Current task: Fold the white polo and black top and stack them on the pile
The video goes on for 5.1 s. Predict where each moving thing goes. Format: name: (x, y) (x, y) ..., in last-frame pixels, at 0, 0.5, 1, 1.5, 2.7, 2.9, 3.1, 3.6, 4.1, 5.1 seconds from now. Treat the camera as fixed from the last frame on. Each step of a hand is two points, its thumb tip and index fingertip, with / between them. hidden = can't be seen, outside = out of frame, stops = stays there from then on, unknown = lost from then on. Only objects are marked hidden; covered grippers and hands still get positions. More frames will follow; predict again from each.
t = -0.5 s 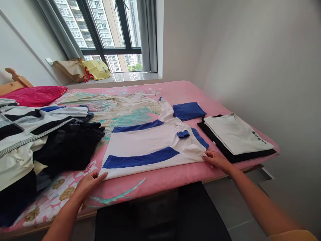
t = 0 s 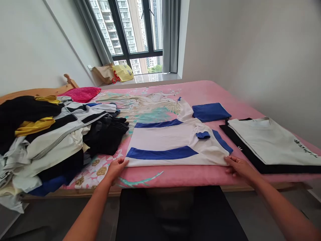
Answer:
white long-sleeved shirt with blue trim: (173, 142) (171, 141) (172, 141) (173, 145) (170, 149) (170, 147) (173, 145) (183, 145) (182, 149) (191, 154)
left hand: (131, 161)/(129, 163) (130, 159)/(128, 163) (130, 158)/(128, 161) (129, 162)/(126, 166) (149, 169)/(147, 160) (162, 164)/(162, 160) (193, 155)/(195, 153) (205, 112)/(206, 114) (203, 106)/(207, 101) (232, 123)/(225, 102)
right hand: (224, 158)/(225, 160) (223, 156)/(225, 160) (222, 156)/(223, 158) (224, 158)/(227, 159) (201, 170)/(195, 164) (202, 167)/(195, 160) (202, 166)/(194, 158) (203, 166)/(196, 157) (200, 170)/(197, 159) (233, 111)/(233, 123)

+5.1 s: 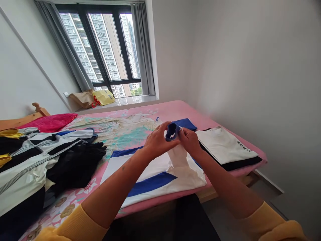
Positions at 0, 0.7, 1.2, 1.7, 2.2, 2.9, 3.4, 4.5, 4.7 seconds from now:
left hand: (175, 140)/(171, 125) (169, 112)/(167, 112) (166, 120)/(168, 118) (171, 127)/(173, 120) (174, 138)/(172, 137) (168, 137)/(171, 136) (171, 138)/(169, 133) (165, 132)/(168, 132) (165, 124)/(165, 126)
right hand: (179, 130)/(182, 138) (173, 182)/(170, 183) (173, 167)/(172, 163) (175, 132)/(174, 131) (177, 134)/(176, 134) (182, 133)/(182, 133) (178, 134)/(180, 133) (181, 142)/(181, 142) (172, 181)/(170, 181)

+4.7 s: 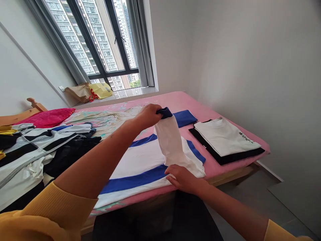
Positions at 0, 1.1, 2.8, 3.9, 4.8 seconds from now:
white long-sleeved shirt with blue trim: (150, 161) (148, 162) (152, 164) (149, 167) (149, 163)
left hand: (160, 116)/(160, 118) (158, 119)/(165, 120) (110, 181)/(109, 179) (111, 184)/(110, 177) (160, 156)/(162, 156)
right hand: (169, 175)/(166, 175) (163, 179)/(160, 167) unknown

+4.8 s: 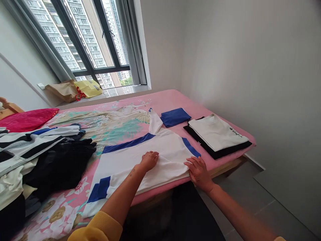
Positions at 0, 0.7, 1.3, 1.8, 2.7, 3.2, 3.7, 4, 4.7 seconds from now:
left hand: (157, 156)/(159, 155) (154, 167)/(159, 164) (101, 192)/(100, 187) (107, 191)/(104, 188) (108, 186)/(116, 177) (123, 188)/(121, 176) (104, 159)/(108, 154) (109, 149)/(114, 145) (122, 153)/(119, 146)
right hand: (191, 168)/(184, 164) (180, 173)/(174, 168) (160, 179)/(158, 168) (160, 178)/(158, 168) (150, 172)/(147, 167) (150, 173)/(149, 163) (155, 154)/(154, 147) (152, 150)/(150, 143) (149, 134)/(148, 131)

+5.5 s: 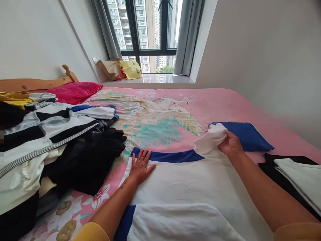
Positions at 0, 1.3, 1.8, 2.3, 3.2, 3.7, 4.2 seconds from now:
white long-sleeved shirt with blue trim: (186, 194) outside outside outside outside (199, 234) (188, 217)
left hand: (155, 165)/(151, 151) (118, 193)/(128, 188) (114, 203)/(124, 196) (143, 194)/(148, 181) outside outside/(238, 227) outside

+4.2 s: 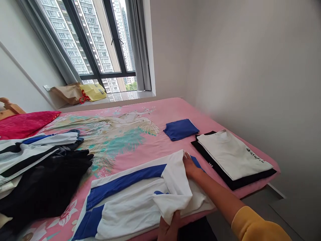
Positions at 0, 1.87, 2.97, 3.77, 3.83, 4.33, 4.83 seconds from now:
white long-sleeved shirt with blue trim: (145, 194) (146, 200) (151, 199) (150, 200) (150, 201) (149, 207) (148, 206)
left hand: (176, 210)/(174, 203) (170, 234)/(166, 210) outside outside outside outside outside
right hand: (180, 168)/(175, 157) (185, 165)/(181, 165) (186, 169)/(182, 168) (186, 168)/(182, 167) (186, 168)/(182, 167) (189, 194)/(194, 207) (190, 193)/(192, 200)

